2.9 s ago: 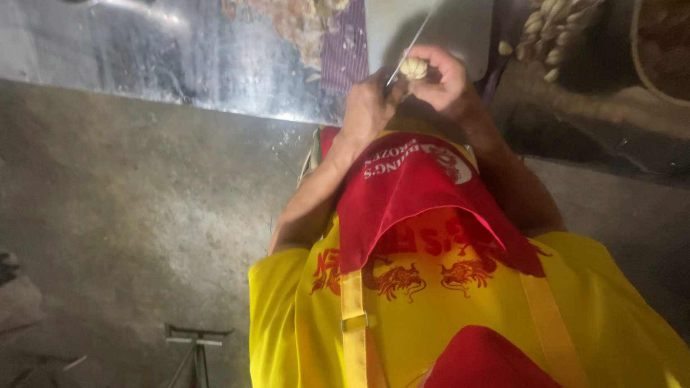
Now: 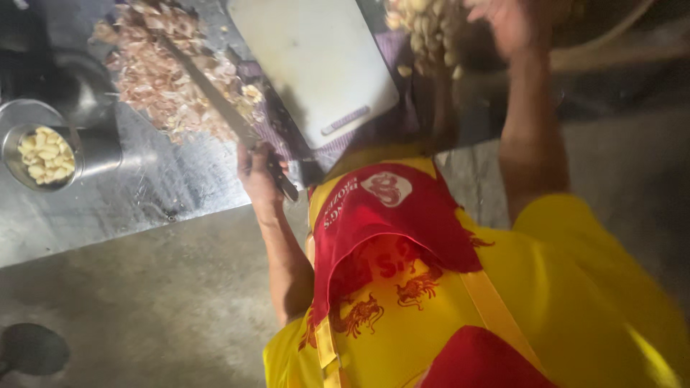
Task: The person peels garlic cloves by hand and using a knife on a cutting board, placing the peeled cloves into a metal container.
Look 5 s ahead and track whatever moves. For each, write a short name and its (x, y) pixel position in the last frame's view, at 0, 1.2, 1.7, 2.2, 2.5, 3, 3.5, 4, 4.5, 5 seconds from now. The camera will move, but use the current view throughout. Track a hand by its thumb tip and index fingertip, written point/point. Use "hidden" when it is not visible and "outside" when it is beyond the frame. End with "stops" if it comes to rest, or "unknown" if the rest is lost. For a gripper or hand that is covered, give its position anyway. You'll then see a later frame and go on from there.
long kitchen knife: (221, 105) (306, 97) (302, 111) (305, 83) (307, 86) (311, 83) (308, 83) (303, 81) (310, 88) (315, 84)
whole garlic bulb: hidden (320, 90) (324, 71) (321, 68) (317, 71) (314, 75) (312, 83) (304, 88) (315, 82) (309, 86)
left hand: (264, 144)/(260, 137) (319, 137)/(308, 118) (312, 150)/(302, 135) (318, 152)/(303, 135) (313, 152)/(304, 137) (314, 156)/(306, 145) (309, 146)/(303, 143) (309, 132)/(304, 129) (311, 129)/(313, 127) (314, 131)/(316, 126)
right hand: outside (328, 106)/(314, 77) (332, 82)/(326, 54) (328, 75)/(326, 53) (322, 75)/(319, 54) (319, 80)/(318, 57) (318, 85)/(319, 72) (312, 95)/(312, 76) (319, 89)/(318, 69) (316, 89)/(313, 66)

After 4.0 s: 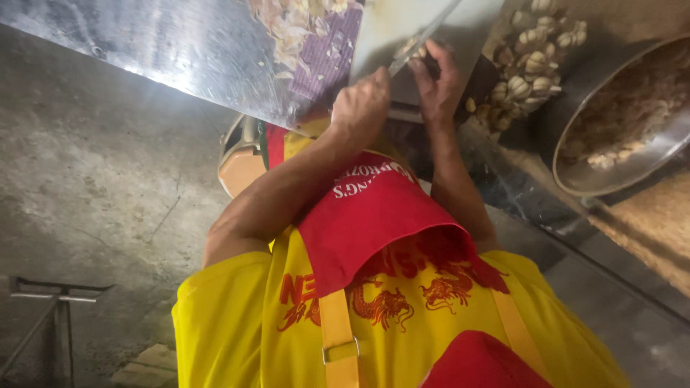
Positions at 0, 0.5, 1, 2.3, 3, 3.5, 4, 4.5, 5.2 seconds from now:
long kitchen knife: (418, 43) (410, 52) (415, 53) (412, 44) (396, 41) (391, 47) (395, 38) (387, 32) (381, 29)
whole garlic bulb: (412, 50) (422, 53) (418, 52) (408, 49) (407, 41) (409, 43) (400, 56) (395, 45) hidden
left hand: (378, 90)/(377, 84) (378, 88)/(375, 86) (377, 91)/(376, 87) (362, 96)/(363, 91) (369, 75)/(366, 64) (343, 101)/(339, 94) (360, 74)/(358, 55) (360, 67)/(355, 63) (352, 63)/(349, 56)
right hand: (416, 63)/(426, 45) (423, 63)/(433, 44) (420, 61)/(440, 40) (404, 62)/(417, 37) (403, 59)/(417, 38) (402, 60)/(413, 34) (418, 62)/(421, 41) (401, 55)/(412, 29) (460, 70)/(470, 43)

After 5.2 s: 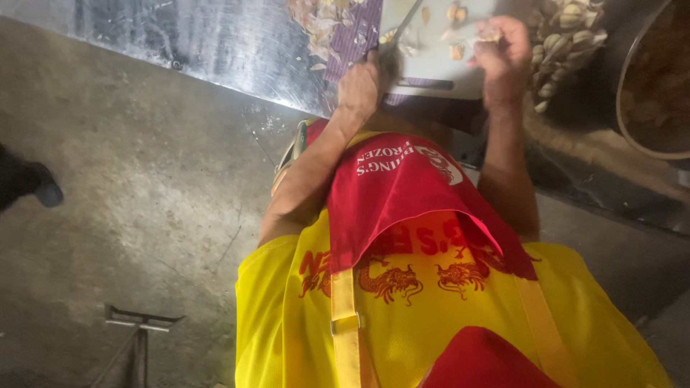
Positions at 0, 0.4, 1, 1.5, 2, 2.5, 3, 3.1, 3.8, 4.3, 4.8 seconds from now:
long kitchen knife: (401, 29) (324, 16) (422, 42) (429, 39) (469, 28) outside (327, 63) (321, 54) (381, 31) (458, 48) (438, 51)
garlic clove: hidden hidden (437, 65) (435, 56) (475, 7) outside hidden hidden hidden hidden hidden
garlic clove: hidden hidden hidden hidden hidden hidden hidden hidden (479, 13) (437, 56) (442, 57)
left hand: (376, 65)/(373, 59) (330, 30)/(318, 2) (380, 70)/(389, 55) (415, 84)/(412, 37) (453, 70)/(450, 29) outside (329, 63)/(318, 44) (325, 66)/(316, 47) (386, 53)/(369, 13) (438, 93)/(431, 48) (426, 78)/(427, 49)
right hand: (477, 51)/(485, 23) (502, 44)/(503, 28) (433, 69)/(439, 59) (426, 77)/(438, 51) (471, 37)/(468, 20) outside outside outside (478, 15)/(483, 13) (448, 62)/(445, 46) (448, 59)/(442, 45)

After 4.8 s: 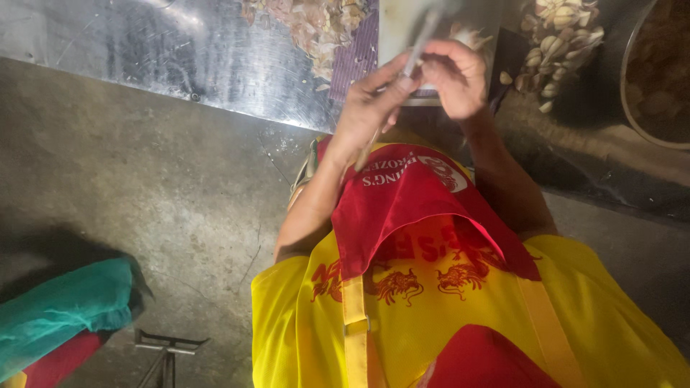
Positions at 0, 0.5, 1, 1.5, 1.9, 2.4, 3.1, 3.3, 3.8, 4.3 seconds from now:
long kitchen knife: (415, 56) (361, 65) (351, 54) (414, 50) (423, 50) (402, 64) (310, 41) (321, 40) (330, 52) (386, 79)
garlic clove: (420, 61) (434, 45) hidden hidden hidden hidden hidden hidden hidden hidden
garlic clove: hidden (452, 20) (444, 25) (423, 50) (413, 48) (414, 65) hidden hidden hidden hidden
garlic clove: hidden hidden hidden hidden hidden hidden hidden hidden (439, 50) (409, 63)
left hand: (405, 85)/(405, 54) (363, 67)/(365, 45) (351, 66)/(344, 46) (403, 89)/(398, 53) (410, 95)/(405, 54) (391, 85)/(403, 64) (316, 52)/(318, 42) (330, 53)/(309, 30) (332, 55)/(317, 35) (383, 80)/(379, 47)
right hand: (427, 62)/(418, 50) (443, 54)/(441, 45) (456, 25)/(460, 31) (420, 60)/(422, 42) (431, 54)/(419, 50) (417, 69)/(415, 57) (534, 30)/(541, 24) (478, 57)/(478, 45) (442, 58)/(439, 49) (418, 68)/(415, 53)

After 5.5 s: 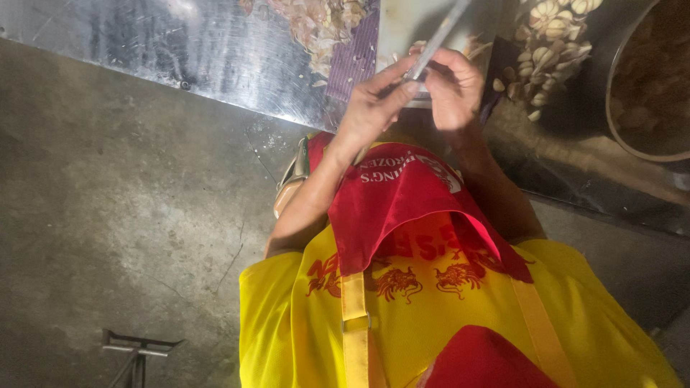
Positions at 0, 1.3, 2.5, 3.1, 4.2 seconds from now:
long kitchen knife: (429, 52) (352, 59) (431, 59) (361, 67) (410, 61)
garlic clove: hidden (459, 41) (418, 57) (429, 57) hidden
left hand: (412, 91)/(413, 64) (353, 71)/(340, 41) (413, 95)/(410, 63) (367, 69)/(371, 50) (403, 91)/(402, 60)
right hand: (428, 71)/(427, 50) (458, 45)/(458, 34) (426, 73)/(418, 59) (435, 65)/(429, 57) (458, 48)/(440, 39)

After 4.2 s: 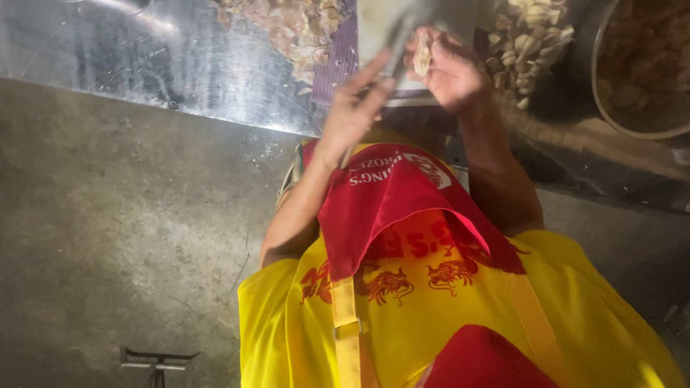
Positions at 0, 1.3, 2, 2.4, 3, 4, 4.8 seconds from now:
long kitchen knife: (394, 59) (382, 68) (315, 54) (404, 72) (324, 60) (386, 64) (396, 62)
garlic clove: (422, 56) (405, 59) hidden hidden hidden hidden hidden
large garlic clove: hidden hidden hidden hidden (478, 62) (422, 61) (416, 54)
left hand: (389, 90)/(387, 59) (377, 77)/(387, 57) (319, 64)/(323, 48) (375, 114)/(378, 118) (329, 83)/(306, 55) (381, 72)/(388, 50) (371, 113)/(371, 107)
right hand: (441, 42)/(422, 35) (399, 66)/(395, 54) (517, 49)/(518, 50) (555, 36)/(534, 37) (477, 72)/(482, 49) (427, 69)/(422, 59) (421, 49)/(417, 48)

